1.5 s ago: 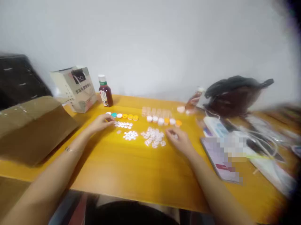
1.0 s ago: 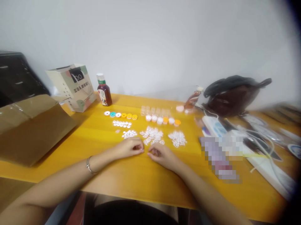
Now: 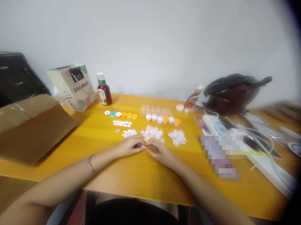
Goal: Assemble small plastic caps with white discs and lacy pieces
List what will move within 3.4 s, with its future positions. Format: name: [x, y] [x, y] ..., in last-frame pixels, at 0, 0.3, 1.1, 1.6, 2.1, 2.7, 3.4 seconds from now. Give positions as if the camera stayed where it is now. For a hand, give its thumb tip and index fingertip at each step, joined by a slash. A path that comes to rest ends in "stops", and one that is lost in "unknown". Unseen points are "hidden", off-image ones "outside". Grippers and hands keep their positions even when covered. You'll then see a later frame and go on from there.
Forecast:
large white plastic disc: [107, 112] [107, 112] [107, 112] [107, 112] [106, 110] [146, 144] [146, 146]
left hand: [144, 148]/[144, 148] [144, 150]/[145, 149] [104, 112]/[104, 108] [110, 114]/[107, 108] [109, 110]/[107, 106] [145, 148]/[151, 139] [146, 150]/[151, 141]

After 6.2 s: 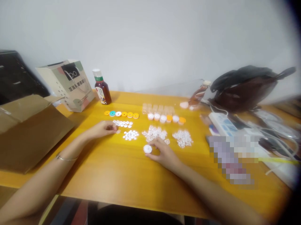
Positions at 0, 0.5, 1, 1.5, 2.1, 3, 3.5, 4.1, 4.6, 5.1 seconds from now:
small white plastic gear: [118, 131] [117, 129] [150, 149] [148, 147] stops
left hand: [116, 132]/[116, 132] [115, 132]/[115, 131] [149, 151]/[149, 151] [149, 151]/[150, 147] [146, 149]/[147, 147] [147, 149]/[149, 149] [147, 150]/[149, 149] [147, 149]/[149, 149] [143, 152]/[148, 148] [144, 154]/[149, 148]
right hand: [148, 154]/[148, 147] [148, 154]/[149, 143] [152, 152]/[152, 153] [152, 150]/[152, 151] [154, 148]/[152, 149] [151, 154]/[149, 146] stops

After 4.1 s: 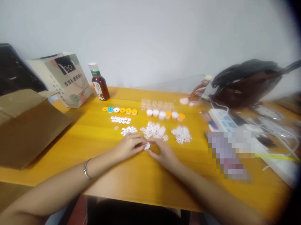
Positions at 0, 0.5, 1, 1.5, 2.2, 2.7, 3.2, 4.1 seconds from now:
left hand: [145, 146]/[148, 146] [141, 149]/[147, 145] [142, 151]/[148, 144] [143, 151]/[148, 145] [141, 153]/[147, 146] [141, 155]/[147, 147] [142, 158]/[147, 147] [126, 132]/[129, 130]
right hand: [149, 149]/[147, 142] [149, 149]/[148, 143] [149, 149]/[147, 144] [149, 149]/[147, 145] [149, 149]/[147, 146] [149, 148]/[147, 148] [149, 150]/[145, 148] [150, 150]/[147, 148]

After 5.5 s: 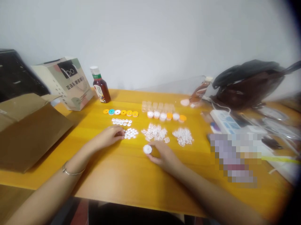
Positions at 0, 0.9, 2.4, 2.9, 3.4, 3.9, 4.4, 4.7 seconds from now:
small white plastic gear: [125, 132] [145, 150] [146, 150] [146, 150] [147, 150] [147, 150] hidden hidden
left hand: [123, 136]/[123, 137] [144, 148]/[146, 150] [140, 153]/[149, 151] [138, 153]/[148, 151] [137, 152]/[149, 150] [137, 152]/[150, 150] [130, 135]/[134, 132] [133, 136]/[138, 134]

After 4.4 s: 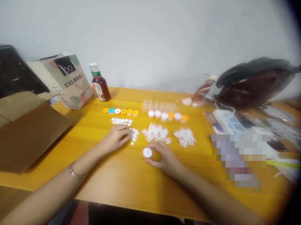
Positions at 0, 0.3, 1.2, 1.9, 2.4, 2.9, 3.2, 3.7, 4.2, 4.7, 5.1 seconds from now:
small white plastic gear: hidden [135, 133] [144, 149] [146, 153] [146, 153] [144, 154] [145, 154] [145, 154] [146, 154] hidden hidden
left hand: [130, 136]/[134, 133] [133, 137]/[138, 135] [140, 150]/[144, 149] [143, 155]/[141, 156] [144, 156]/[145, 157] [141, 156]/[145, 154] [142, 158]/[146, 157] [145, 157]/[147, 156] [144, 155]/[148, 156] [146, 150]/[149, 145] [144, 133]/[146, 129]
right hand: [149, 159]/[148, 150] [149, 159]/[147, 149] [151, 157]/[147, 151] [149, 158]/[147, 152] [149, 158]/[147, 152] [148, 158]/[147, 152] [148, 159]/[147, 153] [148, 158]/[149, 153] [148, 158]/[148, 153] [149, 156]/[150, 147] [150, 154]/[150, 143]

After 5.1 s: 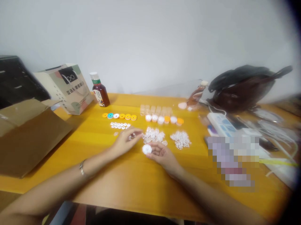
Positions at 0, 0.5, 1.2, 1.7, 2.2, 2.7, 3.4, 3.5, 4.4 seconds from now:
orange plastic cap: [167, 119] [167, 119] [169, 118] [172, 117] [142, 141] [143, 143] [146, 150] [146, 150] [145, 153]
left hand: [141, 135]/[143, 132] [150, 122]/[151, 116] [170, 121]/[173, 114] [174, 121]/[176, 112] [139, 141]/[144, 136] [140, 143]/[145, 134] [146, 155]/[152, 144] [145, 155]/[150, 145] [146, 158]/[150, 149]
right hand: [148, 155]/[148, 145] [148, 157]/[149, 147] [148, 159]/[148, 148] [148, 159]/[148, 148] [149, 156]/[150, 146] [149, 154]/[151, 145] [148, 156]/[149, 149] [148, 157]/[149, 149] [147, 160]/[150, 154]

